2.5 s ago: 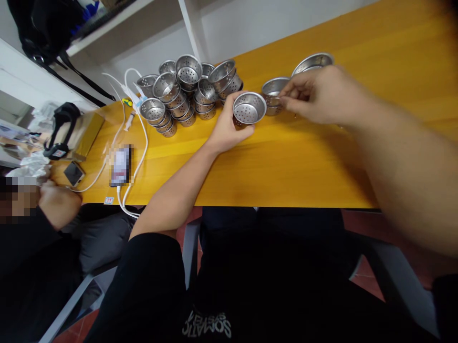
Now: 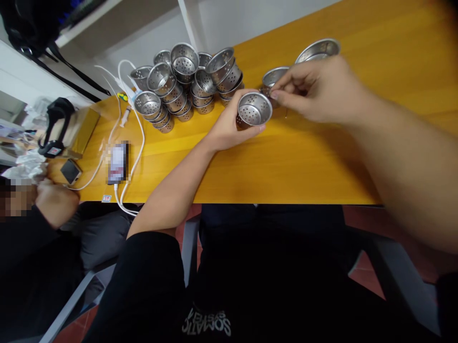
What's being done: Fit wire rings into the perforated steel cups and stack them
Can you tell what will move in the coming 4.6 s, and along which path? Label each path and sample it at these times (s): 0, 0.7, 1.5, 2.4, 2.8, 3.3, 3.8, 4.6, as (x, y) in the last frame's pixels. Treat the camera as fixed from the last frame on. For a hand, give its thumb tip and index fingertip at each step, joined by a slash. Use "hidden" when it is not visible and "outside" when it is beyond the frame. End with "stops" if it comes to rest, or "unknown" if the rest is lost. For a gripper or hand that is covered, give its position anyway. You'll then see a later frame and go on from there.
perforated steel cup: (254, 110) (252, 106) (252, 107) (251, 108) (250, 108) (249, 104) (248, 105) (302, 37)
thin wire ring: (273, 98) (272, 94) (262, 98) (256, 108) (255, 109) (254, 102) (251, 104) hidden
left hand: (261, 128)/(256, 92) (260, 122)/(251, 89) (268, 123)/(253, 87) (262, 125)/(256, 95) (260, 125)/(256, 95) (258, 119)/(250, 85) (257, 121)/(250, 84) (255, 115)/(254, 93)
right hand: (267, 99)/(270, 98) (264, 99)/(268, 92) (254, 101)/(258, 96) (261, 119)/(267, 108) (258, 121)/(265, 109) (260, 109)/(259, 105) (259, 120)/(253, 112) (304, 59)/(302, 54)

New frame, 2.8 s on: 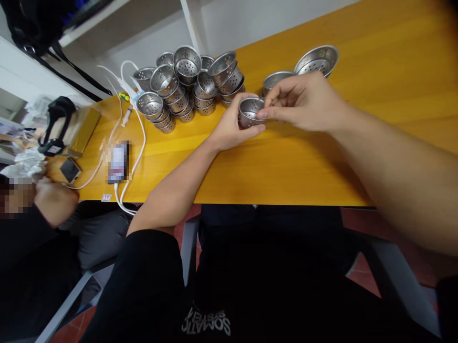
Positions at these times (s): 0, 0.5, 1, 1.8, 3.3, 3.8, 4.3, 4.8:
perforated steel cup: (251, 111) (250, 107) (250, 107) (302, 43) (263, 77) (328, 10) (323, 32) (319, 50)
perforated steel cup: (276, 81) (276, 81) (276, 81) (276, 81) (273, 109) (256, 113) stops
perforated steel cup: hidden hidden hidden (275, 102) (271, 125) hidden hidden hidden
left hand: (261, 127)/(256, 97) (258, 121)/(251, 88) (258, 123)/(251, 87) (256, 117)/(255, 96) (262, 121)/(251, 89) (264, 128)/(256, 94) stops
right hand: (259, 122)/(266, 111) (261, 112)/(260, 107) (260, 122)/(254, 114) (304, 64)/(302, 59) (278, 77)/(276, 81) (357, 8)/(341, 12) (308, 69)/(322, 50) (313, 77)/(321, 55)

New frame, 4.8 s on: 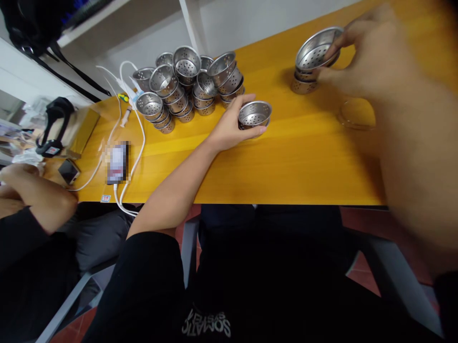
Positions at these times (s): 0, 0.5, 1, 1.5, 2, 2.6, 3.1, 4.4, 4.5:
perforated steel cup: (318, 50) (307, 57) (284, 63) (275, 69) (269, 65) stops
perforated steel cup: (255, 115) (256, 115) (256, 114) (255, 114) (251, 106) (254, 104) (249, 102) (242, 101) (242, 100)
stack of perforated steel cups: (304, 81) (293, 85) (277, 88) (271, 91) (267, 88) stops
thin wire ring: (351, 114) (351, 114) hidden hidden hidden hidden (335, 117) (285, 92) (283, 90)
left hand: (262, 131)/(255, 95) (263, 132)/(256, 96) (261, 130)/(256, 97) (265, 131)/(257, 102) (261, 121)/(246, 88) (259, 121)/(251, 81) (257, 116)/(245, 78) (258, 112)/(240, 73) (259, 110)/(241, 71)
right hand: (312, 78)/(320, 55) (297, 87)/(303, 57) (273, 100)/(304, 45) (275, 104)/(279, 102) (271, 108)/(271, 102) unknown

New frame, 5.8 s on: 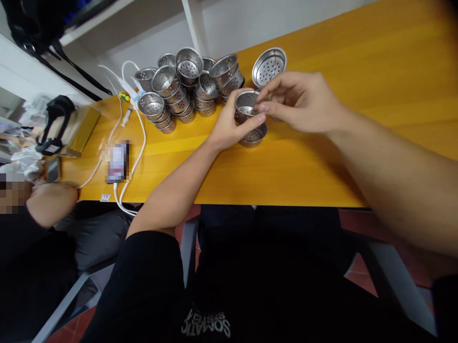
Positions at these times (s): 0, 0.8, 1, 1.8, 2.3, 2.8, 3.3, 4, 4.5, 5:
perforated steel cup: (248, 106) (250, 105) (245, 105) (285, 81) (301, 71) stops
perforated steel cup: (253, 136) (253, 136) (253, 136) (253, 136) (251, 119) (252, 113) (252, 114) (249, 111) (246, 107) (247, 107)
thin wire ring: (354, 129) (354, 129) (354, 129) (354, 129) (354, 129) (354, 129) (329, 126) (298, 122) (290, 96) (287, 92)
left hand: (262, 114)/(256, 83) (261, 117)/(253, 82) (259, 114)/(248, 80) (263, 149)/(264, 106) (253, 135)/(252, 94) (258, 130)/(251, 95) (259, 130)/(252, 97) (262, 128)/(252, 93) (261, 123)/(248, 88) (261, 120)/(250, 85)
right hand: (260, 113)/(260, 103) (261, 99)/(264, 98) (261, 103)/(262, 102) unknown

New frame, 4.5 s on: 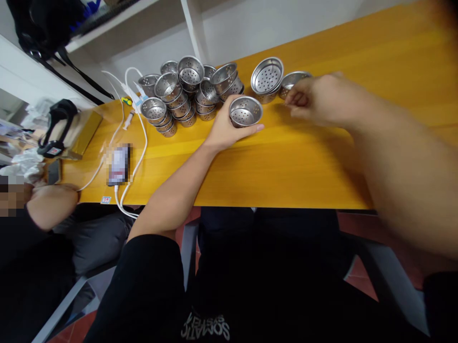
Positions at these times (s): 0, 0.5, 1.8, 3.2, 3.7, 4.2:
perforated steel cup: (245, 112) (247, 113) (258, 119) (252, 115) stops
thin wire ring: (288, 104) (284, 101) (264, 111) (256, 116) (258, 108) (251, 110)
left hand: (260, 127)/(247, 94) (260, 125)/(249, 92) (270, 135)/(259, 104) (266, 127)/(257, 105) (265, 125)/(253, 101) (264, 123)/(253, 98)
right hand: (290, 113)/(286, 107) (276, 96)/(276, 97) (256, 105)/(263, 106) (256, 121)/(265, 117) (263, 103)/(265, 105) (255, 128)/(249, 120)

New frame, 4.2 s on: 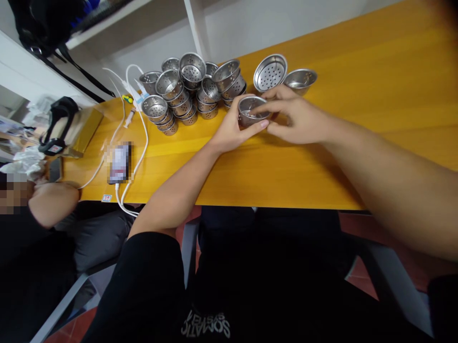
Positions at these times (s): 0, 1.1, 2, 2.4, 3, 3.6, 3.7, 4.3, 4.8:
perforated steel cup: (301, 80) (301, 80) (301, 82) (252, 89) (246, 109) (248, 116) (250, 115) (252, 111) (241, 117)
perforated steel cup: (253, 111) (271, 93) (264, 90) stops
left hand: (266, 122)/(256, 96) (243, 113)/(238, 105) (246, 119)/(246, 108) (258, 119)/(249, 82) (254, 125)/(255, 93) (254, 133)/(256, 102) (254, 132)/(258, 101) (254, 129)/(257, 101) (247, 129)/(242, 106)
right hand: (257, 127)/(251, 119) (277, 102)/(278, 93) (296, 90)/(304, 85) (265, 108)/(265, 107) (251, 133)/(241, 129) (251, 123)/(262, 123) (251, 123)/(262, 122) (251, 122)/(264, 117) (286, 106)/(305, 102)

